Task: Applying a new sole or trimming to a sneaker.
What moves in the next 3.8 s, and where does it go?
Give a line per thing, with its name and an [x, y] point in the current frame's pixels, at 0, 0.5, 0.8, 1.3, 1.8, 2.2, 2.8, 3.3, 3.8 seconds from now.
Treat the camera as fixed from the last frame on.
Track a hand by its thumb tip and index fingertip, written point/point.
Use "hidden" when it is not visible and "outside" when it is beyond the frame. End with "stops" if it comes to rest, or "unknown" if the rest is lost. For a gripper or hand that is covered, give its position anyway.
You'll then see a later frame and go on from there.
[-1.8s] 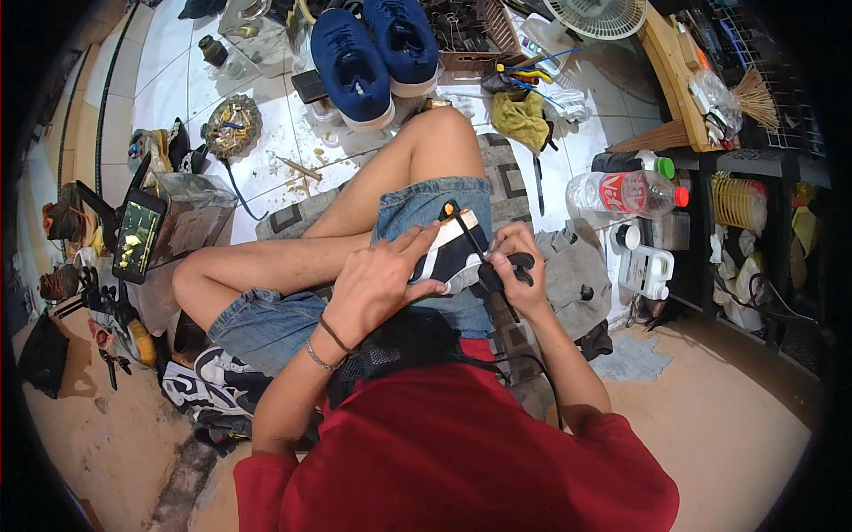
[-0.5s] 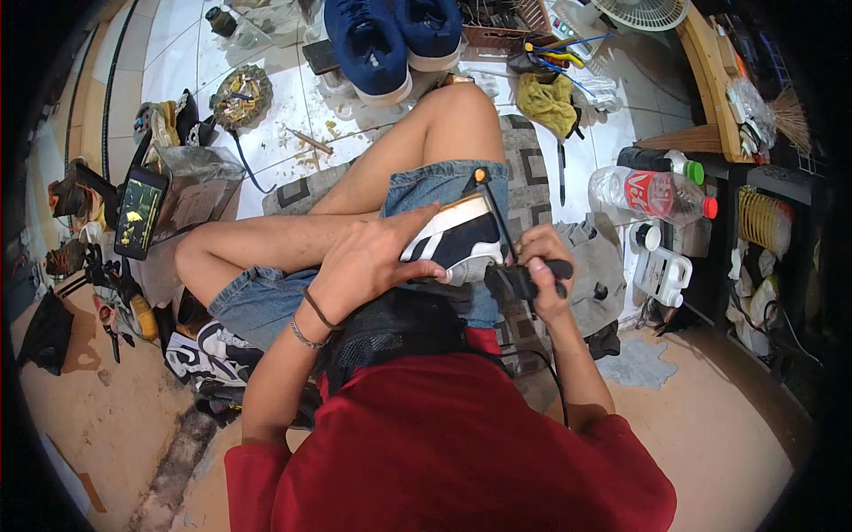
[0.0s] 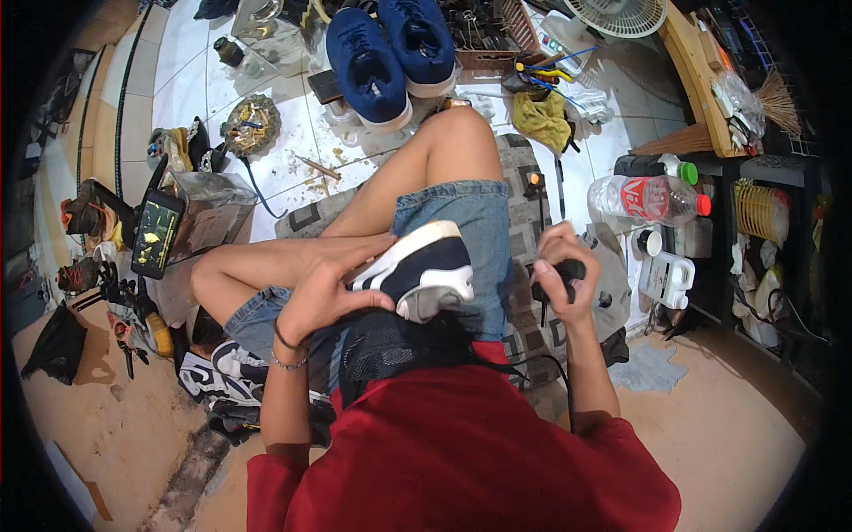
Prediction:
black sneaker with white stripes: [415, 270] [383, 297] [348, 306] [325, 282] [296, 301] [307, 299] [327, 284] stops
black bar clamp with orange tip: [549, 263] [450, 291] [408, 295] [376, 248] [346, 233] [383, 202] hidden hidden hidden
orange-brown rubber pad: hidden hidden hidden hidden [233, 275] [302, 227] [291, 83] [294, 23] hidden
grey stuffing cloth: [426, 305] [383, 345] [359, 354] [347, 273] [306, 244] [308, 254] [311, 243] stops
black binder clip: hidden hidden hidden hidden [354, 299] [355, 300] [371, 289] stops
left hand: [393, 308]/[388, 243] [358, 352]/[345, 270] [317, 312]/[333, 247] [279, 226]/[314, 216] [205, 264]/[225, 243] [269, 242]/[267, 213] [269, 238]/[269, 229] [264, 237]/[266, 226] [259, 243]/[264, 231]
right hand: [536, 267]/[544, 270] [408, 363]/[424, 264] [373, 349]/[366, 268] [355, 279]/[342, 230] [315, 261]/[318, 235] [343, 217]/[356, 203] [296, 54]/[301, 59] [308, 52]/[314, 55] [306, 45]/[325, 36]

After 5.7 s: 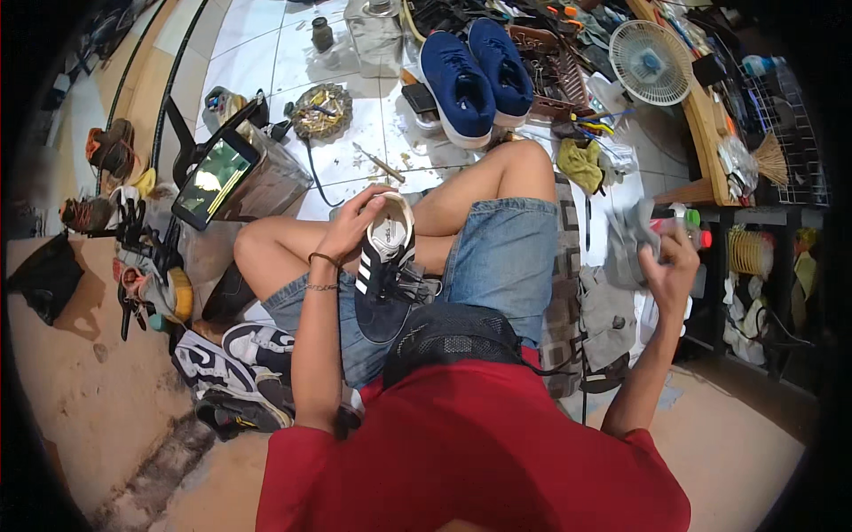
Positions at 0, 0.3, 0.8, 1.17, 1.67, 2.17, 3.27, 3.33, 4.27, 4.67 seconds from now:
black sneaker with white stripes: [385, 273] [376, 258] [336, 261] [339, 254] [339, 266] [382, 281] [440, 271] [450, 272] [457, 295] [461, 297]
grey stuffing cloth: [628, 246] [599, 293] stops
black binder clip: [419, 285] [414, 267] [387, 271] [394, 262] [566, 67] hidden hidden hidden hidden hidden
left hand: [382, 200]/[392, 195] [340, 195]/[367, 178] [257, 249]/[279, 204] [260, 239]/[279, 191] [291, 214]/[296, 202] [366, 199]/[382, 185] [357, 307]/[370, 284] [378, 325]/[385, 302] [397, 355]/[410, 284] [404, 343]/[421, 280]
right hand: [646, 248]/[656, 242] [523, 251]/[536, 242] [409, 291]/[411, 276] [416, 275]/[432, 267] [554, 78]/[584, 74] [413, 282]/[408, 245] [490, 262]/[466, 239] [479, 279]/[460, 244] [483, 317]/[451, 294] [481, 305]/[448, 284]

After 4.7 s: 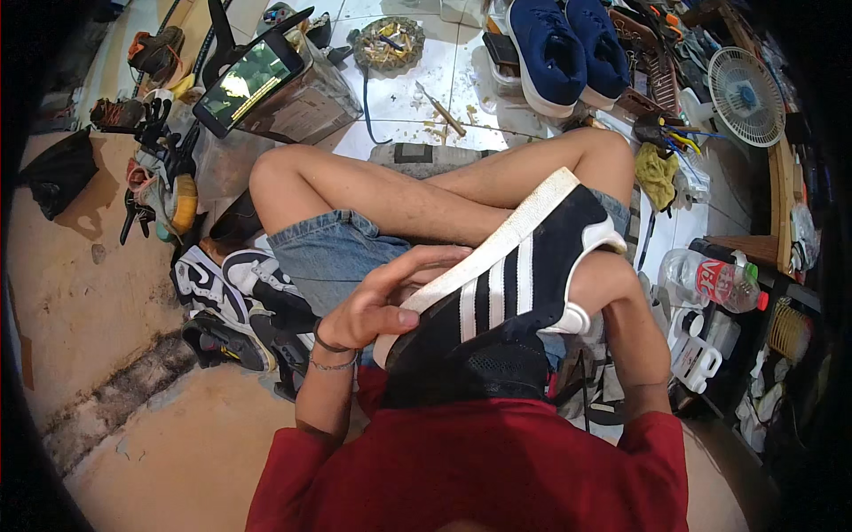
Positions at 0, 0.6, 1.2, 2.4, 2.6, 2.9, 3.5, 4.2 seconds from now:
black sneaker with white stripes: [499, 282] [483, 259] [475, 284] [489, 265] [488, 249] [495, 240] [508, 240] [524, 248]
left hand: [417, 324]/[459, 249] [410, 267]/[454, 232] [445, 266]/[472, 248] [430, 246]/[452, 242] [405, 231]/[447, 217] [441, 282]/[455, 220] [453, 264]/[471, 225] [485, 285]/[481, 233]
right hand: [520, 298]/[487, 262] [528, 298]/[500, 260] [524, 271]/[495, 254] [463, 318]/[451, 256] [464, 291]/[462, 226] [472, 278]/[474, 218] [484, 296]/[491, 210] [487, 314]/[500, 222]

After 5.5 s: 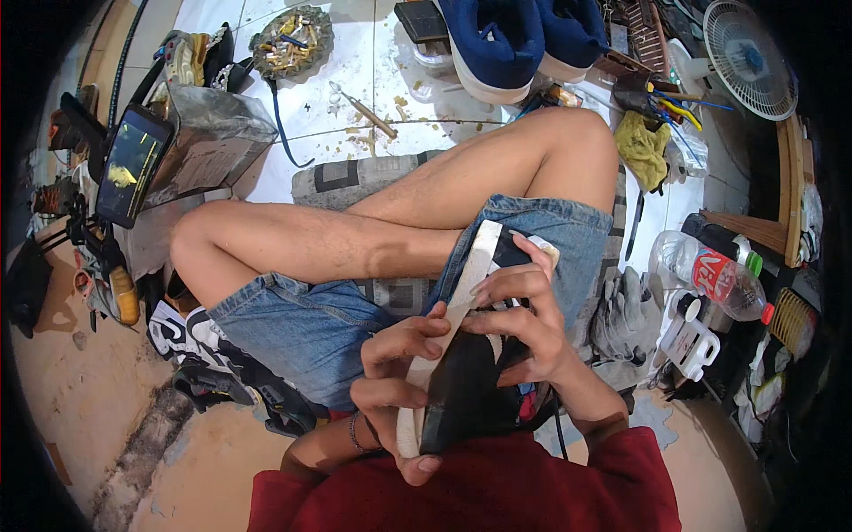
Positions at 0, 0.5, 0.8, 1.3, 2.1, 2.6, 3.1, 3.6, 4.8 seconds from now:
black sneaker with white stripes: [473, 343] [464, 339] [469, 341] [453, 455] [355, 192] [362, 196] [370, 191] [367, 154] [433, 146]
left hand: [443, 466]/[415, 396] [432, 450]/[386, 376] [446, 450]/[409, 358] outside [270, 333]/[263, 124] [317, 339]/[286, 166] [346, 326]/[310, 172] [292, 159]/[326, 98] [360, 112]/[380, 101]
right hand: [470, 393]/[470, 324] [468, 383]/[460, 312] [470, 373]/[471, 298] [445, 493]/[445, 431] [362, 213]/[388, 103] [385, 236]/[399, 123] [400, 246]/[410, 133] [369, 184]/[408, 101] [433, 130]/[463, 111]

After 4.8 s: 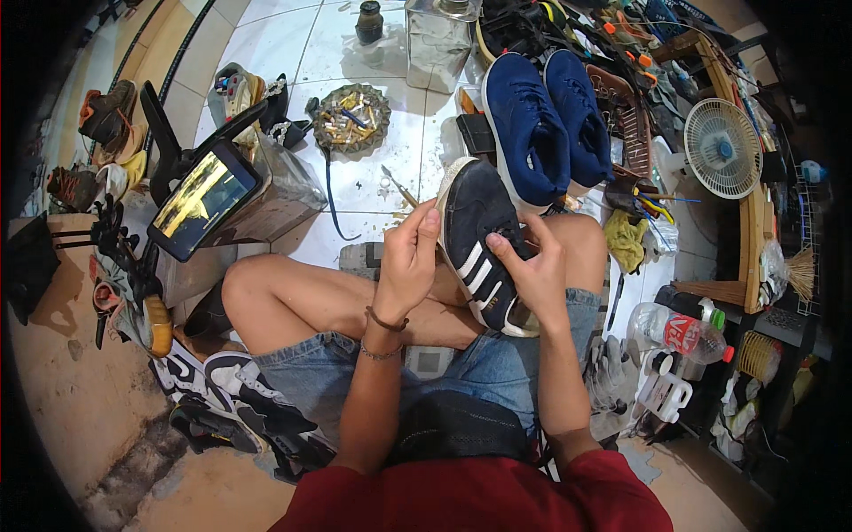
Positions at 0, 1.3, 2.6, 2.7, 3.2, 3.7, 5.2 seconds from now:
black sneaker with white stripes: [485, 247] [517, 333] [532, 352] [528, 354] [529, 352] [530, 354] [534, 341]
left hand: [435, 212]/[443, 202] [532, 274]/[540, 202] [528, 308]/[518, 269] [526, 305]/[516, 267] [520, 332]/[516, 295] [526, 333]/[514, 293] [506, 321]/[503, 291]
right hand: [489, 236]/[505, 220] [534, 314]/[558, 273] [543, 326]/[547, 303] [541, 327]/[543, 305] [551, 330]/[549, 312] [552, 336]/[555, 316] [601, 278]/[590, 278]

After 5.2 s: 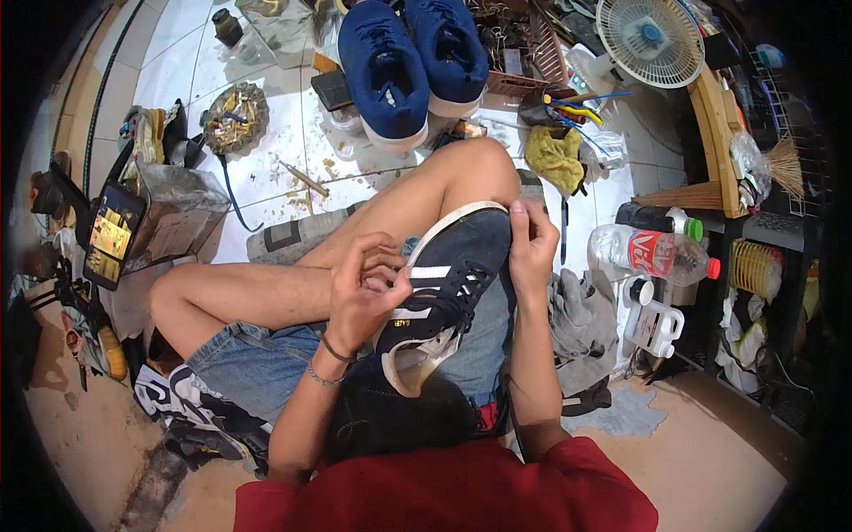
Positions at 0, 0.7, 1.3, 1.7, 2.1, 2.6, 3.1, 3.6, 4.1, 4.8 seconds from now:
black sneaker with white stripes: [443, 290] [423, 304] [386, 388] [400, 382] [357, 387] [357, 390] [405, 373] [385, 367] [378, 362] [347, 299]
left hand: [405, 273]/[388, 241] [469, 349]/[398, 235] [425, 424]/[379, 383] [422, 432]/[403, 401] [368, 448]/[329, 412] [378, 431]/[335, 395] [423, 419]/[415, 379] [415, 411]/[415, 369] [403, 406]/[402, 367] [368, 322]/[327, 250]
right hand: [515, 202]/[505, 204] [437, 261]/[438, 257] [425, 447]/[420, 377] [433, 463]/[434, 372] [389, 459]/[369, 383] [387, 447]/[357, 357] [462, 453]/[446, 330] [431, 425]/[408, 340] [447, 429]/[413, 332] [364, 274]/[349, 218]

